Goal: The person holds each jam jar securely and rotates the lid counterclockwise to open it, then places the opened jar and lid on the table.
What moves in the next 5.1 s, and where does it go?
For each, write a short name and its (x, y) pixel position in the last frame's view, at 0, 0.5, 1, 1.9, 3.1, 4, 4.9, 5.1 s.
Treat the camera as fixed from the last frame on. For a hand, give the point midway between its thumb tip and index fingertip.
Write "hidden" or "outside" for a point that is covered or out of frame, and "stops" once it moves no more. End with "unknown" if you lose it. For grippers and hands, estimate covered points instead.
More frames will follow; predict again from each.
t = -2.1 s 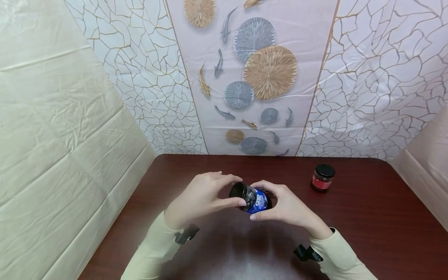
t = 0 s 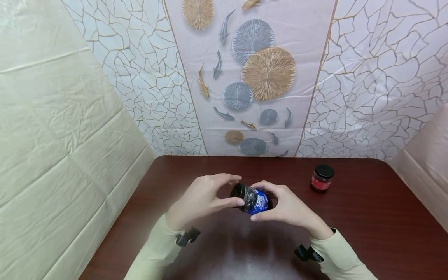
black jar lid with white inside: (238, 194) (237, 197) (237, 196) (231, 187) (218, 171) (212, 160) (188, 153) (188, 154)
left hand: (248, 191) (245, 198) (246, 196) (240, 188) (224, 171) (216, 160) (194, 153) (193, 154)

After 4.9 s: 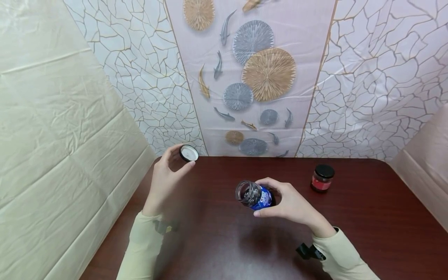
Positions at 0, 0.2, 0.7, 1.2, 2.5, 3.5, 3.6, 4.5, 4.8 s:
black jar lid with white inside: (189, 153) (188, 155) (188, 158) (187, 165) (188, 177) (189, 185) stops
left hand: (195, 154) (194, 154) (193, 158) (192, 165) (193, 177) (194, 185) stops

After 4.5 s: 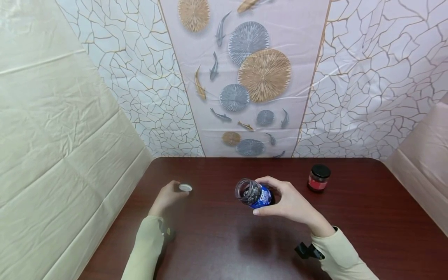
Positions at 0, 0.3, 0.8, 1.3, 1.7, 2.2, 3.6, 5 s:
glass jam jar with blue label: (255, 194) (255, 195) (256, 194) (256, 194) (256, 192) (261, 184) (300, 160) (356, 170)
right hand: (257, 196) (257, 196) (258, 196) (258, 196) (258, 195) (263, 186) (300, 160) (354, 169)

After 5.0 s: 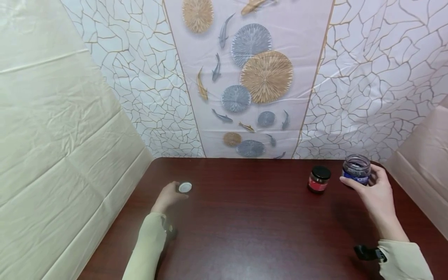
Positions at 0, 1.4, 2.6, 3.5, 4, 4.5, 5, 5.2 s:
glass jam jar with blue label: (356, 171) (367, 187) (365, 192) (366, 193) (369, 194) stops
left hand: (189, 189) (189, 189) (189, 189) (189, 190) (189, 189) (189, 190) (186, 183) (184, 177)
right hand: (354, 170) (368, 186) (367, 192) (366, 193) (365, 194) (364, 194) (373, 182) (376, 175)

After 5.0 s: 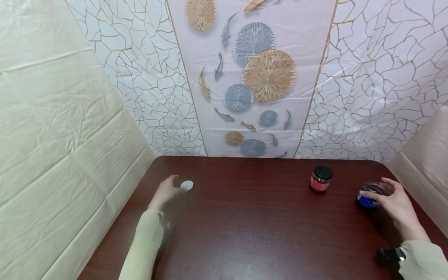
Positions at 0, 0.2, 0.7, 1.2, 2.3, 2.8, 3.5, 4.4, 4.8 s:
left hand: (188, 181) (186, 175) (186, 158) (192, 154) (213, 165) (217, 167) (221, 170) stops
right hand: (375, 183) (379, 176) (385, 155) (380, 147) (343, 155) (333, 163) (323, 176) (318, 178) (319, 178)

